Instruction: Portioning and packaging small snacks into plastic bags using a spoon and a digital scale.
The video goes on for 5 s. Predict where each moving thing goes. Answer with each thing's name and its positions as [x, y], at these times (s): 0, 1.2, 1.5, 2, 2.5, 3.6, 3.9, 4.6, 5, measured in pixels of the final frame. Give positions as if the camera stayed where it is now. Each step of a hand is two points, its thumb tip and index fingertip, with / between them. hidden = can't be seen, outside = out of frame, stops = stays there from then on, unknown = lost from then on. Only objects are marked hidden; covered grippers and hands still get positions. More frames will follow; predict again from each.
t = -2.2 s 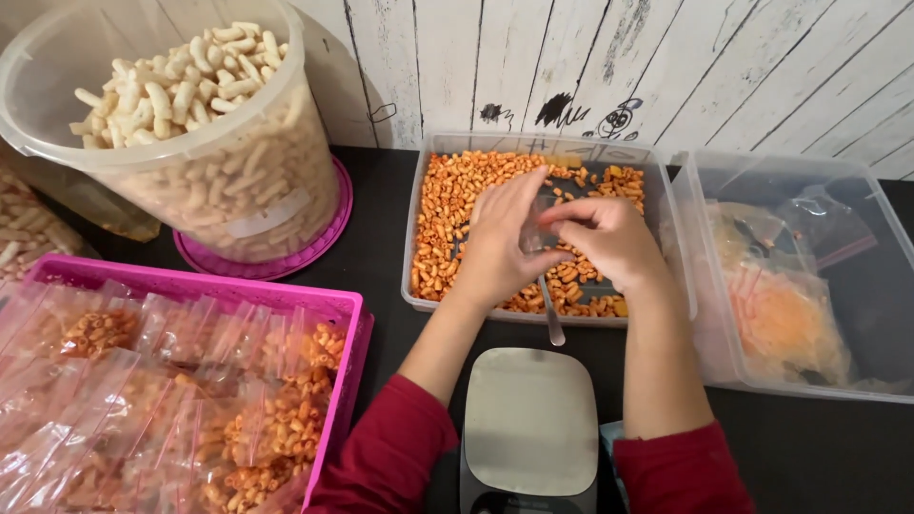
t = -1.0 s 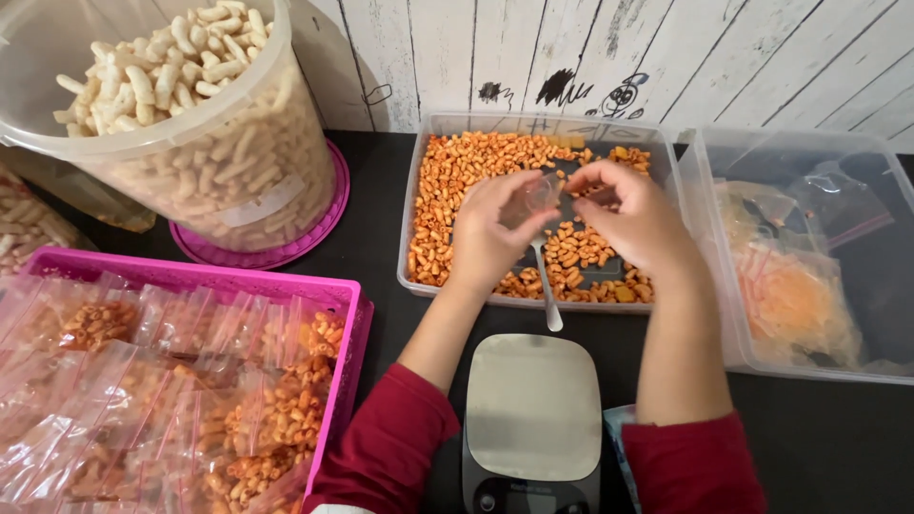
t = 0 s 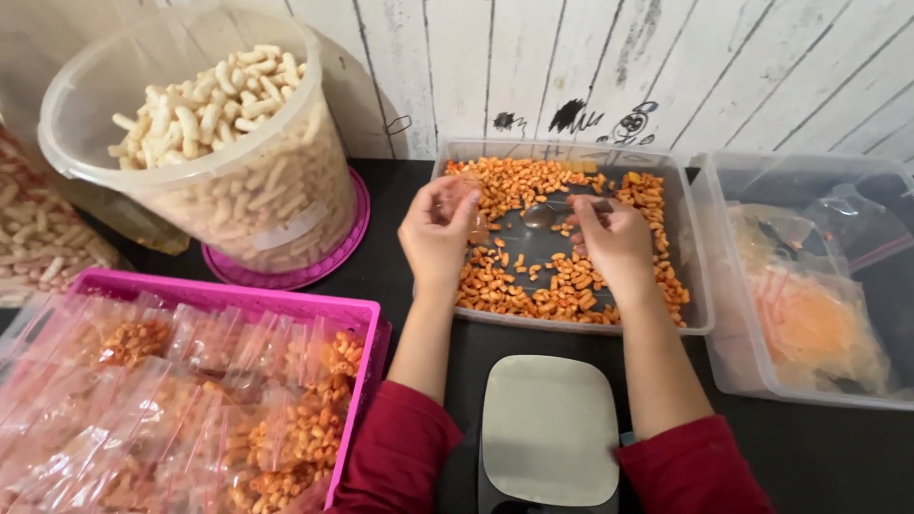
metal spoon: [567, 211] [628, 204] [598, 205] [628, 186] [556, 254] [626, 184] [577, 270] [572, 287] [570, 296]
small clear zip bag: [463, 211] [503, 225] [526, 229] [507, 222] [501, 218] [509, 226] [518, 250] [564, 370] [550, 452]
left hand: [479, 192]/[455, 178] [518, 241]/[510, 198] [541, 249]/[525, 191] [529, 228]/[519, 194] [532, 229]/[512, 189] [516, 218]/[518, 180] [524, 227]/[536, 206] [564, 333]/[560, 315] [546, 435]/[529, 388]
right hand: [580, 204]/[575, 202] [660, 179]/[643, 193] [628, 180]/[609, 193] [659, 176]/[640, 179] [566, 232]/[559, 242] [657, 180]/[631, 183] [569, 276]/[563, 260] [584, 354]/[592, 313] [574, 414]/[577, 383]

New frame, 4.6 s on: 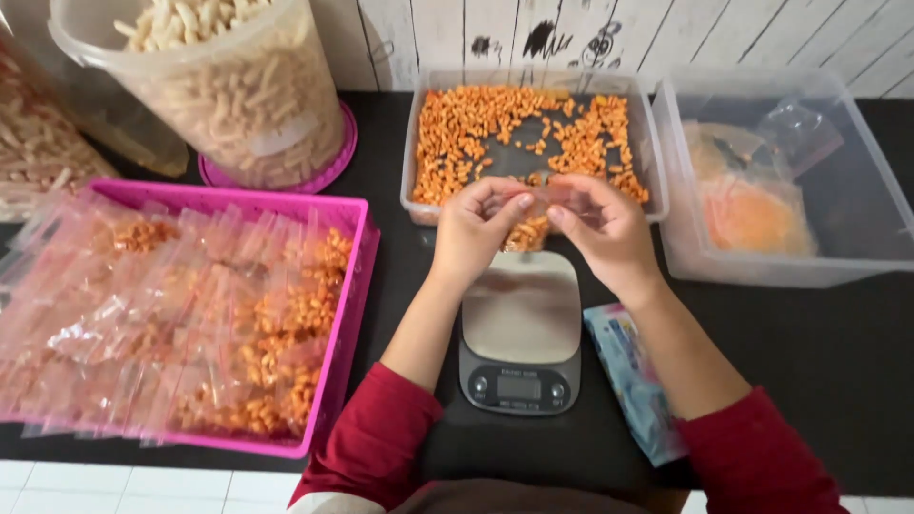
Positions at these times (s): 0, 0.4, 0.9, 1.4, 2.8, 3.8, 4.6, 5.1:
small clear zip bag: [528, 221] [520, 305] [520, 303] [520, 303] [176, 239] [123, 234] hidden hidden
left hand: [530, 197]/[526, 183] [516, 286]/[500, 248] [480, 262]/[471, 240] [478, 261]/[473, 241] [176, 267]/[157, 245] [87, 239]/[60, 235] [671, 202]/[662, 184] [695, 217]/[701, 206]
right hand: [546, 211]/[554, 177] [543, 285]/[545, 259] [573, 269]/[578, 243] [574, 269]/[576, 246] [199, 233]/[185, 213] [167, 218]/[153, 219] [714, 194]/[713, 180] [774, 212]/[765, 202]

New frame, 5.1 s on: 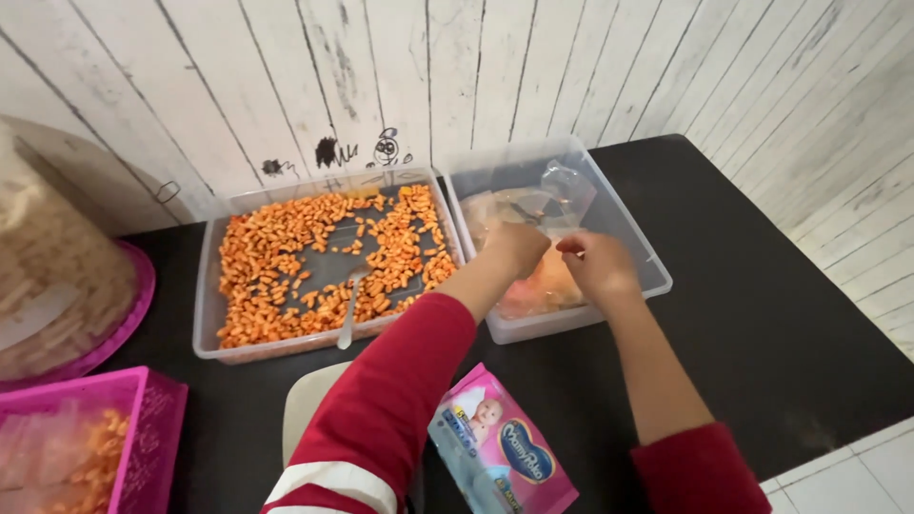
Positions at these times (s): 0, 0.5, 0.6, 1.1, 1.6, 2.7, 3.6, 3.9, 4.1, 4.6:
metal spoon: [351, 306] [351, 306] [351, 306] [351, 306] [351, 306] [351, 306] [351, 306] [351, 306] [351, 306] [336, 286]
small clear zip bag: hidden hidden [557, 232] [552, 220] [469, 206] [276, 261] [310, 274] [300, 278] [291, 275] [276, 264]
left hand: [513, 273]/[519, 260] [533, 254]/[533, 245] [544, 245]/[543, 236] [560, 224]/[557, 212] [472, 215]/[467, 186] [283, 254]/[276, 253] [343, 298]/[299, 228] [337, 293]/[312, 241] [337, 287]/[314, 243] [310, 268]/[283, 241]
right hand: [566, 256]/[559, 248] [569, 250]/[563, 241] [566, 255]/[566, 240] [580, 230]/[574, 227] [493, 225]/[488, 219] [272, 248]/[268, 222] [318, 263]/[299, 260] [328, 264]/[300, 272] [321, 261]/[293, 263] [331, 294]/[326, 291]

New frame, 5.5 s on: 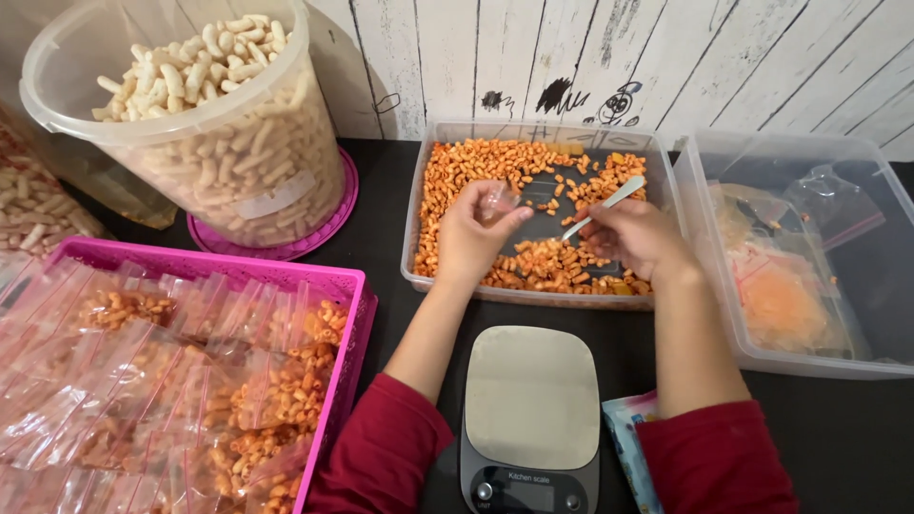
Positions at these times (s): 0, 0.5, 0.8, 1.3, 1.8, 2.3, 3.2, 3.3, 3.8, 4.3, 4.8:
metal spoon: [583, 223] [618, 177] [586, 187] [572, 193] [595, 177] [560, 237] [562, 196] [553, 204] [568, 222] [562, 281] [562, 272]
small clear zip bag: [494, 207] [521, 212] [527, 218] [523, 221] [513, 217] [494, 204] [525, 217] [522, 217] [512, 212] [519, 222] [550, 348]
left hand: [532, 213]/[506, 189] [553, 237]/[523, 185] [555, 235]/[532, 182] [536, 234]/[521, 174] [530, 220]/[513, 182] [516, 205]/[492, 172] [547, 233]/[531, 183] [540, 228]/[527, 178] [515, 196]/[522, 184] [540, 206]/[533, 191] [578, 329]/[569, 307]
right hand: [588, 208]/[582, 214] [640, 161]/[627, 168] [589, 178]/[579, 182] [572, 197]/[559, 196] [614, 163]/[598, 166] [563, 234]/[555, 239] [554, 197]/[549, 199] [549, 213]/[542, 206] [578, 225]/[567, 208] [540, 347]/[550, 277] [576, 331]/[576, 303]

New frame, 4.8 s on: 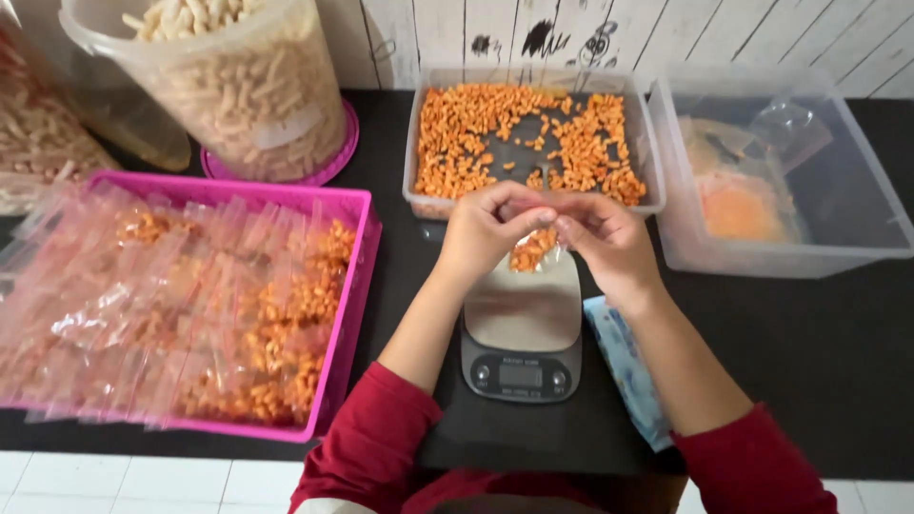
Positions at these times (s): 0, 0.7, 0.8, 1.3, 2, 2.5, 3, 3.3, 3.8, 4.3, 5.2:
small clear zip bag: [534, 240] [517, 289] [517, 289] [515, 290] [398, 267] [144, 205] [144, 229] hidden hidden hidden hidden
left hand: [556, 215]/[548, 197] [470, 242]/[460, 222] [477, 246]/[467, 226] [498, 265]/[489, 238] [396, 290]/[385, 271] [128, 210]/[127, 208] [126, 237]/[122, 238] [123, 197]/[113, 183] [556, 170]/[560, 155] [713, 185]/[712, 197] [802, 134]/[802, 113]
right hand: [555, 219]/[555, 196] [574, 261]/[573, 239] [570, 262]/[568, 241] [539, 275]/[552, 246] [434, 250]/[425, 252] [155, 180]/[140, 181] [192, 237]/[175, 233] [217, 198]/[200, 195] [631, 185]/[627, 170] [727, 239]/[730, 221] [833, 140]/[826, 129]

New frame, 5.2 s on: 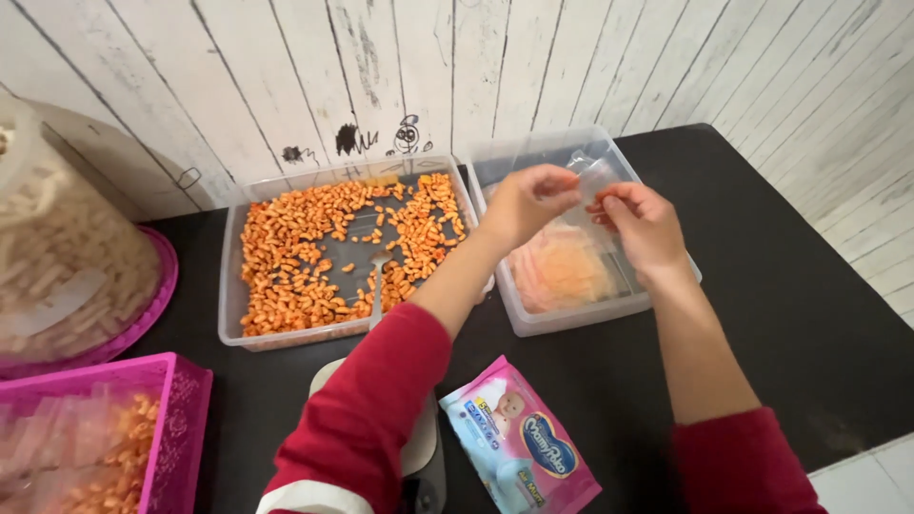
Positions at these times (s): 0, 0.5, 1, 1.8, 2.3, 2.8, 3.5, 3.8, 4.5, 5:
metal spoon: [377, 291] [377, 291] [377, 291] [377, 291] [374, 291] [366, 221] [338, 261] [362, 266] [405, 187] [343, 211]
small clear zip bag: [590, 193] [413, 221] [306, 243] [326, 256] [279, 237] [276, 235] [279, 236] [279, 237] [310, 240] [314, 242]
left hand: [581, 199]/[578, 179] [407, 217]/[396, 212] [320, 240]/[299, 246] [357, 277]/[332, 227] [303, 236]/[265, 208] [305, 234]/[263, 207] [309, 233]/[267, 206] [307, 233]/[265, 206] [336, 258]/[302, 212] [345, 257]/[306, 210]
right hand: [607, 199]/[600, 190] [432, 222]/[436, 187] [304, 238]/[299, 228] [345, 259]/[328, 266] [382, 296]/[360, 281] [358, 230]/[360, 232] [339, 258]/[335, 257] [358, 248]/[359, 256] [425, 166]/[412, 178] [336, 202]/[338, 209]

